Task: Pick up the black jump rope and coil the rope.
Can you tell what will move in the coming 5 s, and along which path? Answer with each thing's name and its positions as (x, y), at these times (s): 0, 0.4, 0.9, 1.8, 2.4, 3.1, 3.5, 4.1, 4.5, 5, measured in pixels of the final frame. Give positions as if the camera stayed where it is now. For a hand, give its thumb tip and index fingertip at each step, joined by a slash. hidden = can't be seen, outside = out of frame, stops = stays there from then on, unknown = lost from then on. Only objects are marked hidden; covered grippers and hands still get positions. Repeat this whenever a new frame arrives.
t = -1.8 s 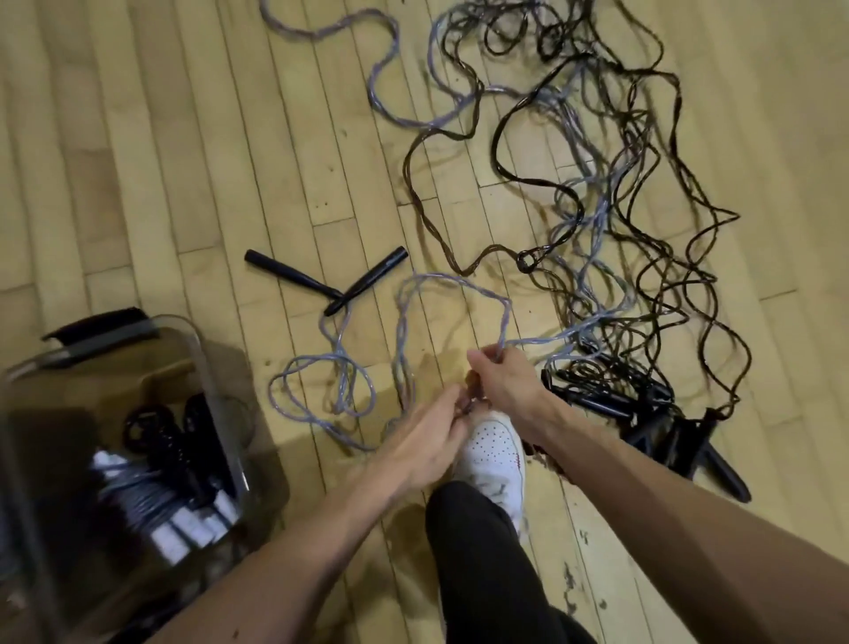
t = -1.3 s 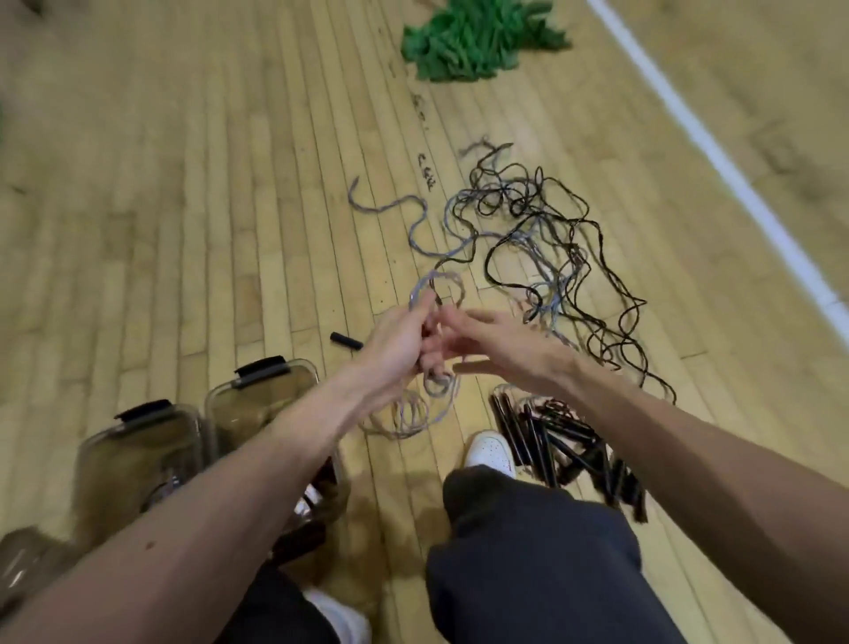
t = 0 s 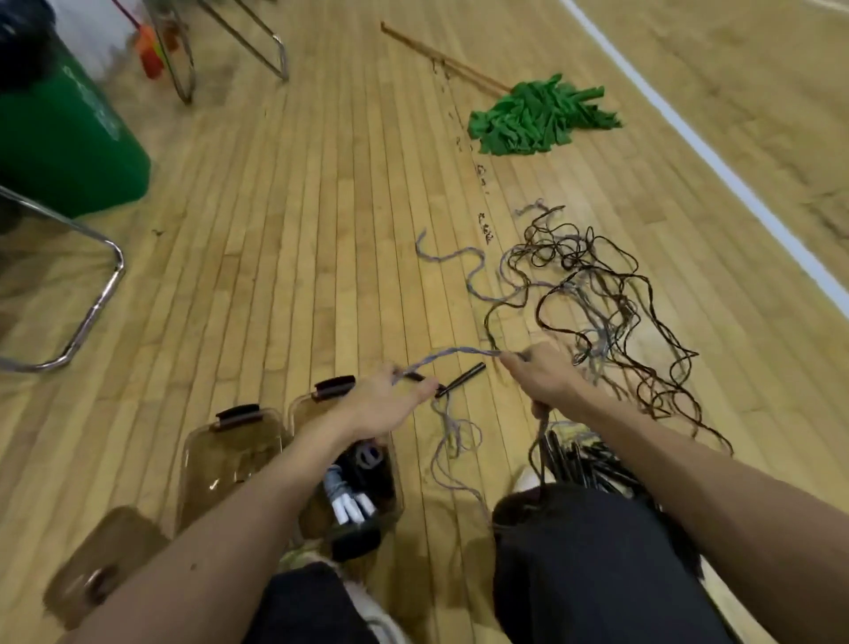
jump rope with black handles and gray cord: (443, 390) (443, 385) (447, 393) (531, 402) hidden (454, 629) (427, 494) (438, 553) (434, 614) outside
left hand: (434, 372)/(406, 370) (440, 393)/(431, 408) (452, 394)/(442, 400) (475, 460)/(530, 331) unknown
right hand: (504, 348)/(519, 377) (499, 384)/(497, 399) (488, 404)/(493, 421) (550, 418)/(575, 397) unknown

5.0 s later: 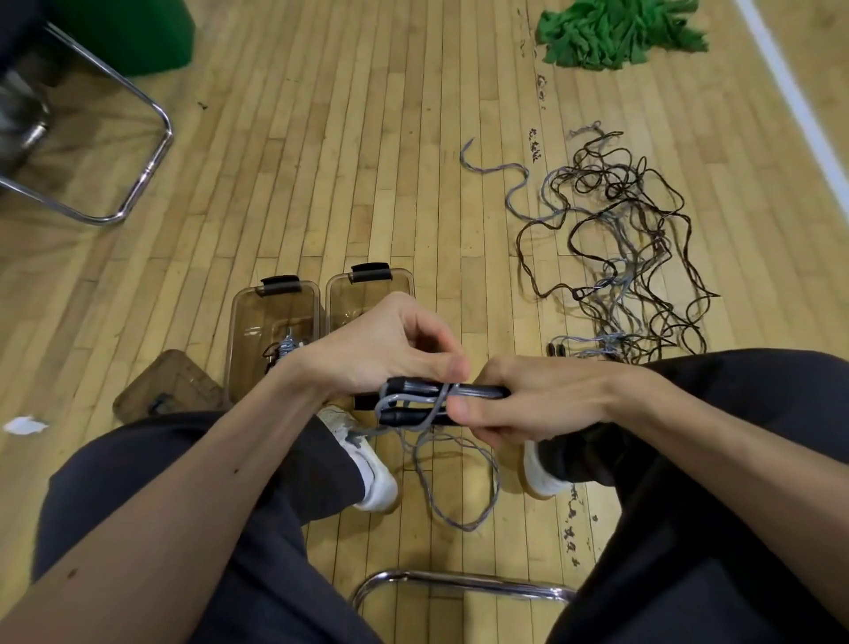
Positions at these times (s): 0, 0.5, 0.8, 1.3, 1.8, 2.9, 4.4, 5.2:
jump rope with black handles and gray cord: (444, 402) (440, 345) (437, 303) (460, 355) (443, 437) (421, 299) (417, 434) (414, 373)
left hand: (491, 361)/(475, 375) (465, 285)/(463, 318) (402, 311)/(416, 352) (436, 368)/(418, 381) (430, 422)/(423, 395) (402, 311)/(417, 323) (421, 415)/(417, 405) (425, 324)/(412, 369)
right hand: (437, 402)/(496, 441) (433, 318)/(477, 389) (427, 273)/(455, 349) (445, 324)/(484, 386) (414, 403)/(479, 451) (413, 258)/(418, 333) (397, 396)/(447, 458) (414, 432)/(443, 426)

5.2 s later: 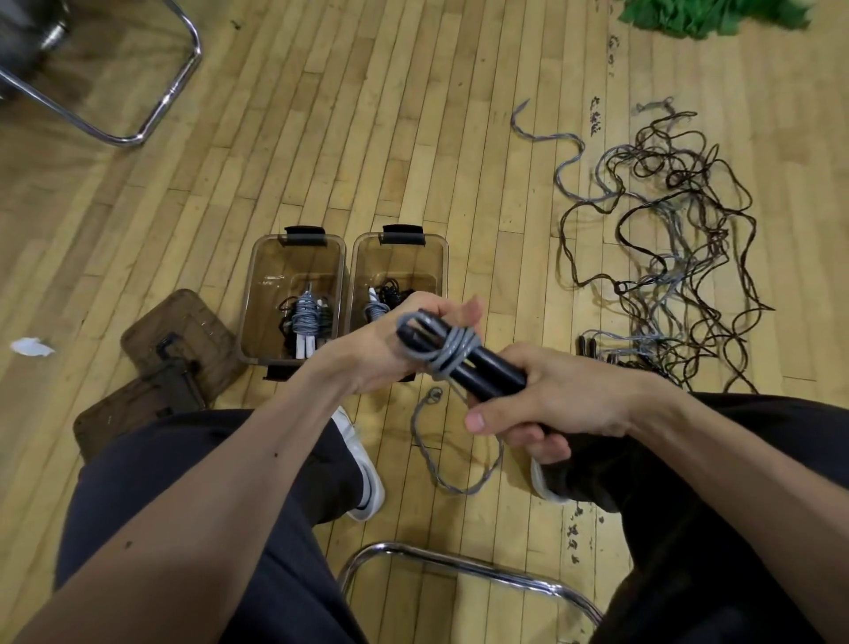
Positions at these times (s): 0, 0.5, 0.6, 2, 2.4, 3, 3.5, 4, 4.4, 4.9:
jump rope with black handles and gray cord: (471, 363) (525, 287) (525, 291) (479, 406) (483, 369) (512, 292) (539, 289) (505, 348) (486, 401) (477, 407)
left hand: (490, 307)/(463, 355) (477, 318)/(478, 344) (482, 327)/(474, 351) (481, 362)/(482, 360) (480, 325)/(489, 351) (481, 308)/(477, 345) (481, 317)/(477, 334) (487, 340)/(470, 331) (501, 377)/(475, 364) (497, 369)/(492, 376)
right hand: (464, 431)/(503, 430) (488, 318)/(494, 326) (490, 323)/(496, 328) (476, 457)/(509, 449) (477, 426)/(515, 423) (481, 328)/(490, 335) (508, 314)/(523, 323) (477, 377)/(503, 380) (480, 440)/(514, 436) (466, 446)/(488, 441)

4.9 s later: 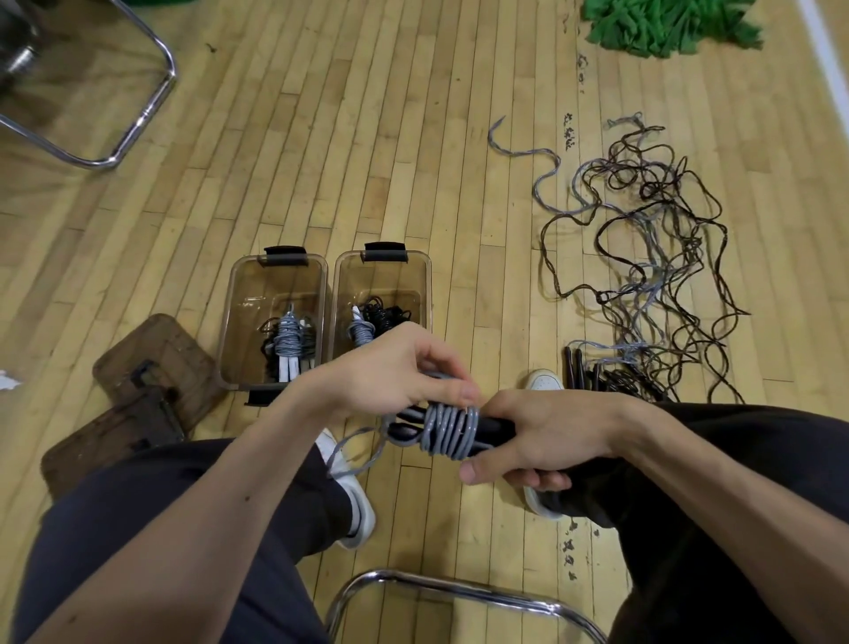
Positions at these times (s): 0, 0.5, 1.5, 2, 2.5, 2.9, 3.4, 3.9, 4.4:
jump rope with black handles and gray cord: (464, 432) (471, 388) (506, 285) (513, 300) (481, 370) (468, 418) (457, 428) (465, 352) (477, 309)
left hand: (483, 391)/(479, 398) (487, 338)/(472, 381) (460, 323)/(479, 345) (467, 335)/(469, 348) (462, 367)/(449, 355) (471, 389)/(456, 379) (470, 382)/(470, 377) (435, 330)/(456, 343) (465, 314)/(475, 349)
right hand: (455, 473)/(478, 466) (452, 425)/(493, 441) (487, 306)/(481, 321) (495, 320)/(499, 332) (471, 395)/(484, 403) (473, 448)/(498, 448) (469, 461)/(480, 464) (459, 398)/(457, 410) (469, 365)/(467, 365)

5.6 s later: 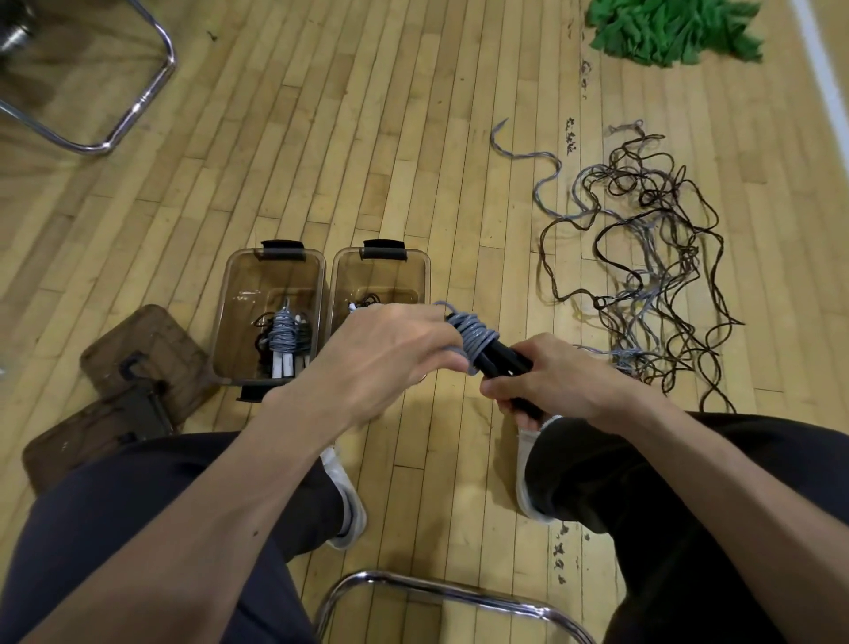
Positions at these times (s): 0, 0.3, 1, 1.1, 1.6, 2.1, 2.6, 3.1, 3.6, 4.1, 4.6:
jump rope with black handles and gray cord: (487, 349) (466, 443) (465, 381) (472, 348) (508, 299) (500, 319) (476, 389) (460, 442) (452, 453) (446, 383) (461, 326)
left hand: (477, 353)/(458, 350) (490, 414)/(458, 387) (468, 376)/(460, 384) (438, 349)/(447, 365) (462, 335)/(469, 374) (476, 365)/(459, 387) (475, 381)/(456, 362) (490, 413)/(473, 412) (485, 408)/(466, 422) (474, 331)/(474, 350) (455, 331)/(474, 353)
right hand: (481, 387)/(486, 386) (488, 479)/(497, 477) (477, 436)/(461, 432) (469, 401)/(461, 394) (491, 339)/(489, 342) (489, 353)/(492, 353) (475, 429)/(490, 430) (473, 478)/(486, 471) (468, 496)/(479, 479) (468, 436)/(462, 431) (473, 364)/(471, 361)

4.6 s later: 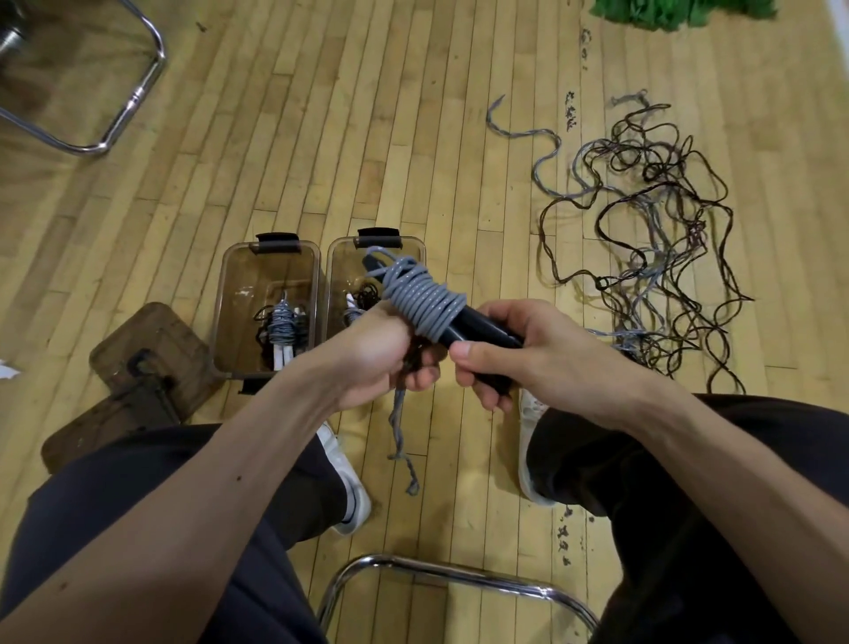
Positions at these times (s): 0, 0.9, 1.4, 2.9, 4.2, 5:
jump rope with black handles and gray cord: (440, 313) (471, 351) (440, 421) (495, 301) (432, 427) (466, 310)
left hand: (437, 318)/(456, 340) (465, 362)/(441, 363) (473, 381)/(456, 359) (465, 354)/(472, 369) (461, 386)/(447, 386) (458, 329)/(464, 371)
right hand: (450, 351)/(450, 349) (475, 378)/(488, 384) (462, 452)/(478, 450) (483, 335)/(505, 314) (442, 454)/(458, 447) (463, 302)/(464, 345)

